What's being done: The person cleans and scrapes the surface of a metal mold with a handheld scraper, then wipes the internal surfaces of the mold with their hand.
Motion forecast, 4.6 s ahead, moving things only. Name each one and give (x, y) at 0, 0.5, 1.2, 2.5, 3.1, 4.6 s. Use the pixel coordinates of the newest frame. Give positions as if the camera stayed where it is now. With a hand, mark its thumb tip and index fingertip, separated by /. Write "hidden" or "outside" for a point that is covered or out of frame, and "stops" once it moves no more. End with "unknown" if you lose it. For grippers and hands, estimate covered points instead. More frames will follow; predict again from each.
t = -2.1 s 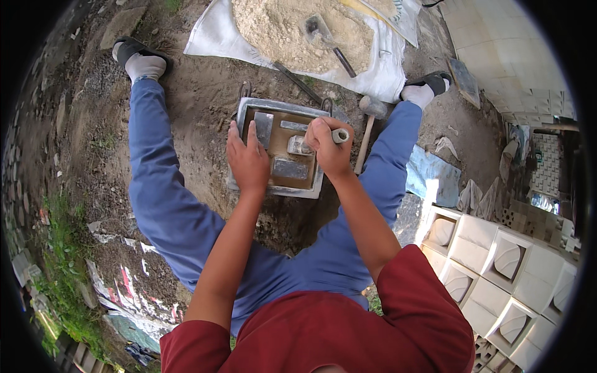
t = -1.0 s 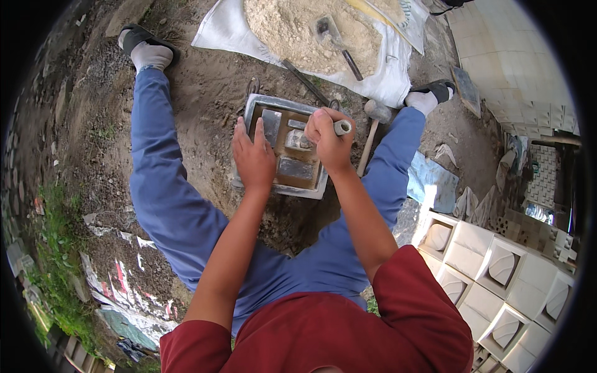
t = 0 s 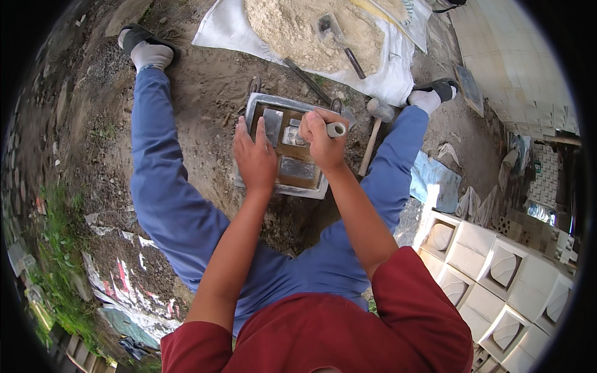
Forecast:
metal tamper with pipe handle and block head: (302, 135) (300, 136) (302, 140) (319, 138) (329, 141) (396, 177)
left hand: (264, 142)/(259, 119) (264, 141)/(259, 119) (264, 141)/(259, 119) (263, 142)/(259, 119) (262, 141)/(258, 118) (303, 170)/(296, 150)
right hand: (314, 110)/(317, 134) (311, 115)/(315, 138) (308, 118)/(312, 142) (329, 115)/(330, 139) (337, 118)/(338, 142) (394, 149)/(388, 164)

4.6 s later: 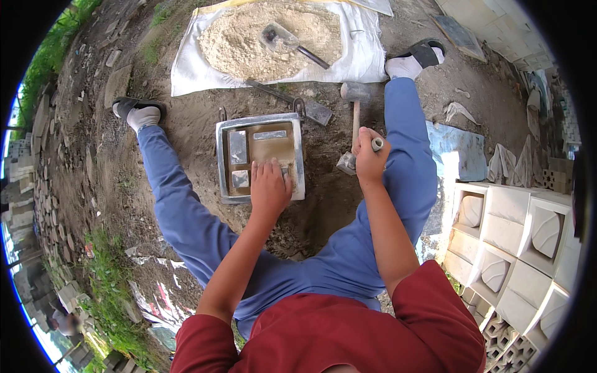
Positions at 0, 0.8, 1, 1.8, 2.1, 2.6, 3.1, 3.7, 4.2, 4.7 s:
metal tamper with pipe handle and block head: (355, 158) (366, 156) (365, 155) (340, 155) (330, 153) (328, 142) (320, 143) stops
left hand: (286, 175)/(274, 159) (290, 174)/(281, 148) (288, 179)/(286, 151) (302, 214)/(309, 183) (288, 213)/(290, 184) (293, 198)/(286, 171) (320, 194)/(292, 157) (313, 208)/(294, 178) (271, 216)/(267, 190) (259, 199)/(233, 156)
right hand: (363, 127)/(362, 146) (357, 128)/(355, 146) (353, 128)/(352, 145) (327, 115)/(329, 124) (327, 118)/(337, 108) (330, 104)/(337, 95) (277, 100)/(281, 92) (279, 98)/(282, 92) (265, 166)/(262, 153) (266, 191)/(263, 170)

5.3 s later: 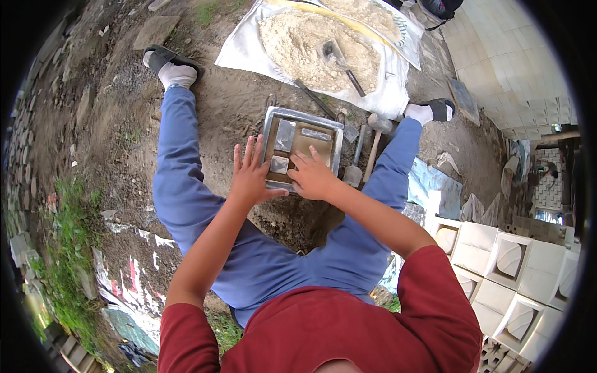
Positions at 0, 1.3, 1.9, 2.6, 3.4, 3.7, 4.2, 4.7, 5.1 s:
left hand: (286, 193)/(269, 158) (264, 208)/(251, 150) (278, 206)/(269, 171) (298, 201)/(292, 155) (297, 163)/(285, 124) (284, 145)/(283, 116) (291, 141)/(274, 124) (290, 167)/(273, 140) (293, 192)/(270, 169)
right hand: (297, 184)/(295, 172) (298, 193)/(293, 181) (308, 194)/(304, 183) (318, 199)/(324, 172) (312, 141)/(318, 123) (297, 144)/(298, 127) (329, 150)/(331, 135) (315, 186)/(330, 169) (331, 174)/(333, 167)

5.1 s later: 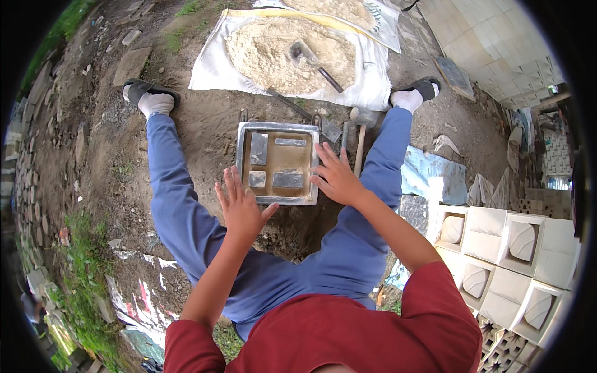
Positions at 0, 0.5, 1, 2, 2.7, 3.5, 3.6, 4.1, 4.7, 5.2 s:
long-handled flat metal scraper: (305, 115) (305, 115) (290, 96) (370, 106) (337, 173) (332, 174) (344, 174) (365, 182) (348, 182) (325, 177)
left hand: (276, 204)/(250, 184) (303, 186)/(304, 158) (314, 187)/(303, 162) (309, 186)/(289, 157) (299, 191)/(289, 162) (297, 197)/(296, 174) (301, 207)/(302, 188) (311, 210)/(305, 196) (302, 199)/(297, 186) (299, 204)/(285, 161)
right hand: (312, 181)/(316, 172) (306, 107)/(307, 97) (286, 110)/(291, 104) (364, 90)/(366, 111) (339, 135)/(338, 162) (343, 143)/(343, 170) (359, 141)/(355, 170) (379, 150)/(372, 178) (354, 143)/(350, 173) (324, 150)/(319, 173)

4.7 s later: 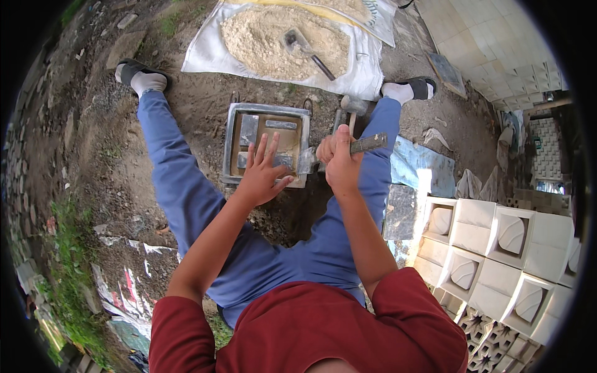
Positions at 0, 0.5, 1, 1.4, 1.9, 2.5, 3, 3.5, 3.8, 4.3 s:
long-handled flat metal scraper: (340, 151) (324, 150) (324, 139) (327, 144) (328, 148) (324, 137) (327, 139) (324, 141) (334, 135) (323, 127)
left hand: (290, 181)/(285, 169) (286, 188)/(274, 144) (287, 187)/(276, 144) (285, 190)/(276, 145) (283, 189)/(277, 145) (276, 188)/(277, 150) (273, 186)/(277, 150) (270, 189)/(277, 150) (275, 189)/(284, 150) (270, 188)/(276, 150)
right hand: (345, 124)/(340, 153) (314, 130)/(308, 154) (310, 121)/(308, 141) (328, 120)/(321, 143) (323, 124)/(310, 144) (313, 117)/(314, 137) (323, 118)/(322, 138) (325, 119)/(319, 138) (327, 116)/(323, 134) (323, 105)/(312, 125)

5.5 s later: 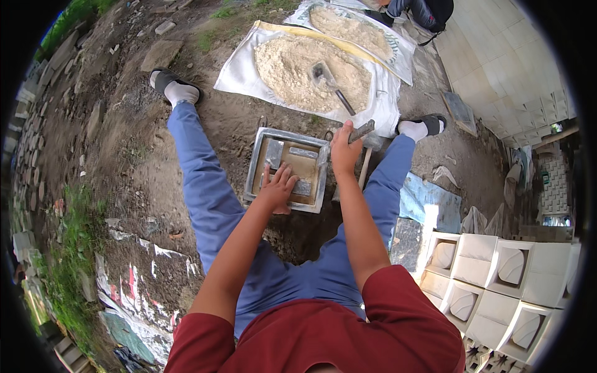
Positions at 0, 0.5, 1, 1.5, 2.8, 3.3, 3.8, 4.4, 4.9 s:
long-handled flat metal scraper: (344, 143) (343, 148) (340, 151) (343, 189) (326, 180) (326, 187) (326, 194) (323, 203) (321, 203)
left hand: (286, 210)/(295, 175) (286, 212)/(294, 177) (285, 213)/(293, 178) (289, 217)/(280, 160) (261, 161)/(250, 153) (261, 160)/(253, 156) (260, 159)/(254, 161) stops
right hand: (343, 119)/(331, 138) (344, 126)/(334, 146) (338, 129)/(337, 151) (346, 178)/(346, 195) (302, 179)/(310, 194) (307, 178)/(316, 196) (304, 186)/(313, 200) (303, 196)/(309, 205) (302, 197)/(309, 205)

